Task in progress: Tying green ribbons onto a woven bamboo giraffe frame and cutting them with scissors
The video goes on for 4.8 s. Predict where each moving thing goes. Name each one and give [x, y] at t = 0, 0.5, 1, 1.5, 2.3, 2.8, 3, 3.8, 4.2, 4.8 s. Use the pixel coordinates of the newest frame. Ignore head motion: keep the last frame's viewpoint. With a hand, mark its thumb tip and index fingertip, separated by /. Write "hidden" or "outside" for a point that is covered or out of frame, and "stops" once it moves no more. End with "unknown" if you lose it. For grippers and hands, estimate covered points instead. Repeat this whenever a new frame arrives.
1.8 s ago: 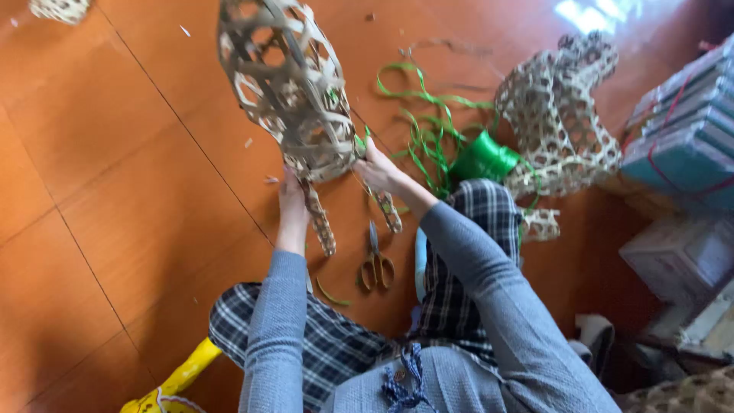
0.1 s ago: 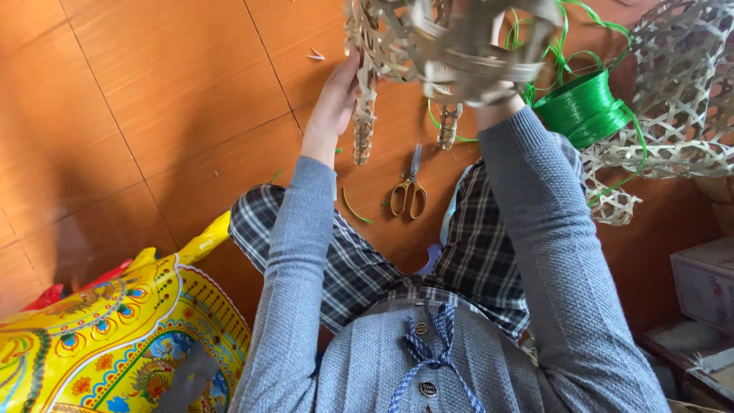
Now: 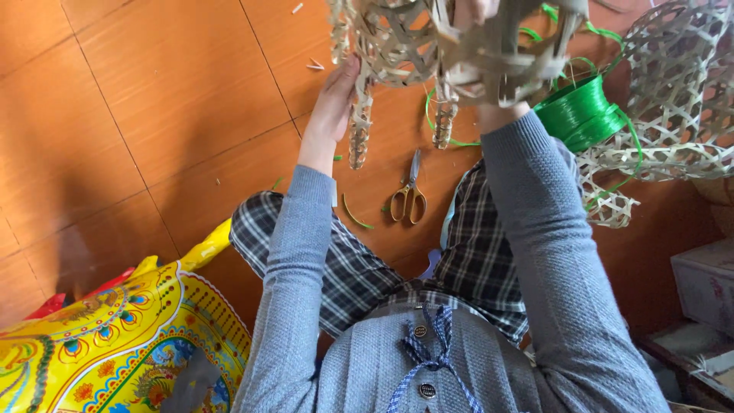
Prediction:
woven bamboo giraffe frame: [424, 44] outside [142, 12] outside outside outside outside outside outside outside
green ribbon strand: [562, 52] [562, 52] [562, 52] [502, 60] [504, 18] [482, 102] [416, 56] [459, 69] [462, 93] [434, 169]
green ribbon spool: [578, 115] [578, 115] [578, 115] [578, 115] [578, 115] [578, 115] [578, 115] [592, 101] [550, 99] [551, 87]
left hand: [353, 60]/[373, 56] [208, 21]/[250, 37] [151, 71]/[185, 74] [223, 69]/[230, 61] [304, 49]/[310, 50] [327, 64]/[333, 71] [355, 61]/[354, 71] [325, 49]/[329, 74] [339, 54]/[337, 71] [373, 86]/[362, 89]
right hand: [430, 27]/[440, 21] [419, 102]/[417, 67] [355, 132]/[361, 118] [417, 124]/[415, 120] [473, 11]/outside [386, 100]/[380, 101] [377, 65]/[377, 65] [626, 50]/[651, 27] [655, 36]/outside [333, 83]/[336, 54]

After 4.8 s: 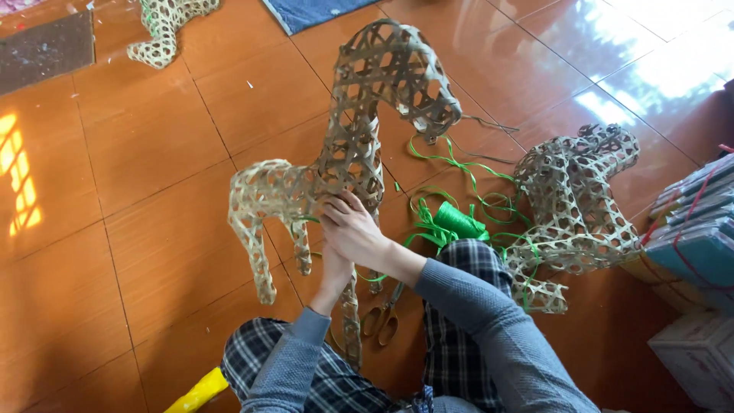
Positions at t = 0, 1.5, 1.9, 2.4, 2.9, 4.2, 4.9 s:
woven bamboo giraffe frame: [338, 166] [324, 176] [319, 184] [328, 178] [343, 181] [351, 172] [339, 176]
green ribbon strand: [384, 264] [394, 188] [414, 242] [341, 254] [410, 273] [445, 296] [419, 240]
left hand: [346, 231]/[338, 234] [320, 220]/[323, 225] [323, 218]/[325, 229] [330, 218]/[335, 227] [349, 215]/[347, 211] [314, 228]/[315, 229] [333, 225]/[336, 230]
right hand: [316, 229]/[317, 211] [377, 206]/[372, 200] [479, 236]/[475, 242] [364, 228]/[369, 227] [354, 228]/[356, 227] [363, 229]/[366, 236] [360, 235]/[366, 236]

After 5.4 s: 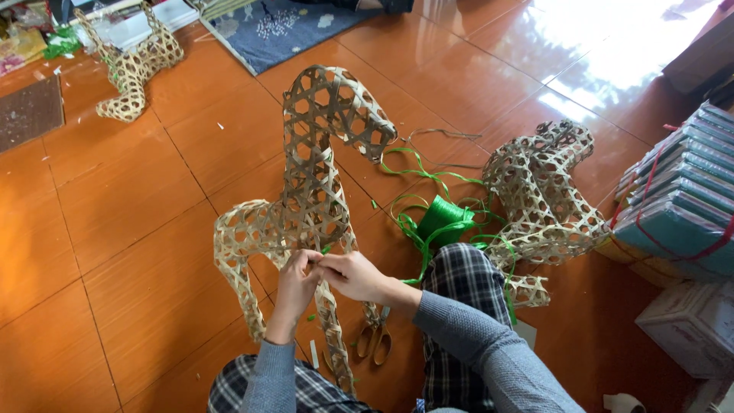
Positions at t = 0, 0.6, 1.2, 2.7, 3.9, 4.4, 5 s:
woven bamboo giraffe frame: [310, 206] [311, 204] [309, 204] [306, 201] [293, 210] [283, 215] [304, 204]
green ribbon strand: [325, 251] [318, 288] [323, 280] [327, 276] [343, 208] [345, 239] [407, 237]
left hand: [321, 269]/[321, 262] [323, 266]/[311, 268] [312, 257]/[314, 255] [311, 266]/[310, 258] [311, 255]/[313, 252] [298, 253]/[295, 251] [309, 263]/[304, 251]
right hand: [323, 271]/[325, 277] [321, 267]/[326, 265] [322, 253]/[313, 247] [324, 264]/[318, 258] [316, 260]/[315, 256] [308, 273]/[309, 274] [315, 269]/[321, 266]

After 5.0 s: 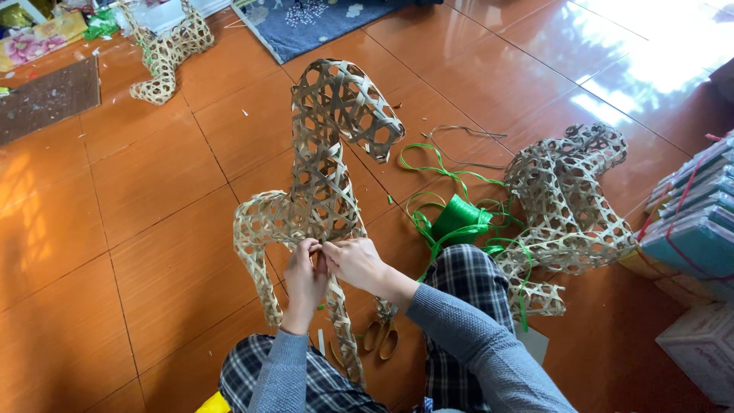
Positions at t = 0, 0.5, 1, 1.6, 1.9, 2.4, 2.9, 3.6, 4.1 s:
woven bamboo giraffe frame: [321, 195] [327, 193] [330, 190] [325, 191] [317, 189] [305, 174] [270, 183] [278, 189] [285, 193]
green ribbon strand: [422, 235] [323, 243] [343, 280] [334, 248] [325, 240] [350, 291] [310, 250] [367, 279] [359, 282]
left hand: [322, 254]/[318, 242] [320, 252]/[316, 245] [330, 251]/[323, 245] [324, 253]/[324, 258] [321, 255]/[318, 262] [334, 270]/[321, 263] [315, 258]/[298, 256] [313, 240]/[314, 250] [316, 251]/[316, 251]
right hand: [328, 260]/[334, 258] [333, 254]/[332, 252] [329, 243]/[326, 242] [341, 239]/[335, 226] [338, 233]/[348, 232] [323, 261]/[313, 248] [336, 274]/[326, 255] [331, 313]/[335, 312] [387, 346]/[391, 345]

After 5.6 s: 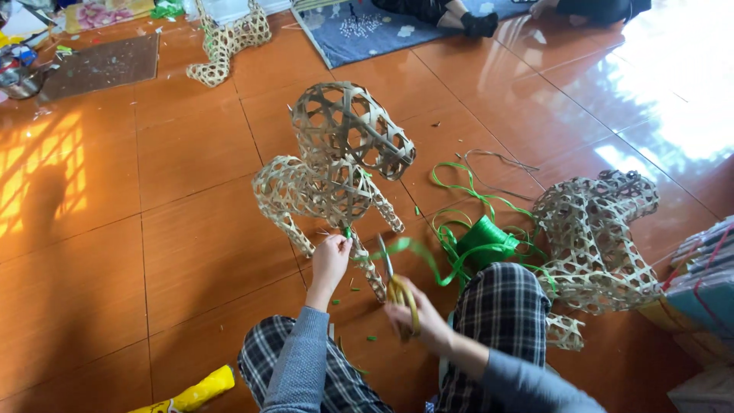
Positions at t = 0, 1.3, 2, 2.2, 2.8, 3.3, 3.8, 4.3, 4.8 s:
woven bamboo giraffe frame: [333, 178] [333, 179] [329, 184] [328, 181] [335, 181] [335, 181] [335, 181] [335, 181] [344, 188]
gold-handled scissors: [397, 293] [417, 309] [390, 260] [376, 255] [389, 303] [391, 352] [383, 336] stops
green ribbon strand: [396, 247] [379, 296] [370, 299] [382, 298] [366, 295] [392, 295] [406, 264] [412, 273] [401, 285]
left hand: [351, 240]/[348, 248] [349, 245]/[347, 248] [346, 247]/[349, 248] [344, 252]/[348, 250] [333, 249]/[333, 254] [344, 252]/[343, 258] [366, 280]/[368, 277] [325, 227]/[323, 225] [349, 215]/[332, 218]
right hand: [386, 306]/[387, 280] [412, 324]/[398, 299] [379, 261]/[383, 269] [367, 257]/[367, 260] [389, 315]/[395, 317] [389, 360]/[383, 347] [366, 300]/[371, 280] [389, 242]/[397, 246] [357, 248]/[374, 237]

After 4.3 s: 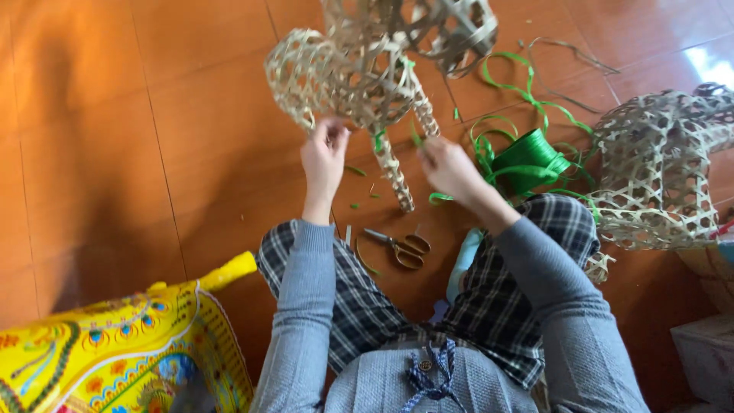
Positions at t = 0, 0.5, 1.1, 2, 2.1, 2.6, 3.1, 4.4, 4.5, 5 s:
woven bamboo giraffe frame: [367, 75] [374, 82] [370, 78] [366, 83] [363, 79] [360, 85] [354, 85] [357, 77] [359, 78] [364, 77]
green ribbon strand: [442, 193] [426, 204] [419, 209] [424, 200] [421, 199] [414, 196] [412, 129] [396, 162] [396, 161] [403, 164]
left hand: [346, 132]/[344, 129] [377, 119]/[355, 121] [377, 118]/[366, 105] [388, 94]/[386, 93] [375, 105]/[366, 83] [376, 112]/[382, 129] [374, 111]/[381, 134] [375, 107]/[387, 130] [374, 107]/[388, 126] [365, 115]/[359, 95]
right hand: [420, 155]/[428, 161] [381, 158]/[402, 146] [381, 157]/[394, 152] [379, 161]/[388, 158] [375, 161]/[385, 157] [373, 167]/[383, 161] [423, 138]/[413, 127] [381, 105]/[383, 112] [380, 105]/[383, 110] [379, 105]/[376, 102]

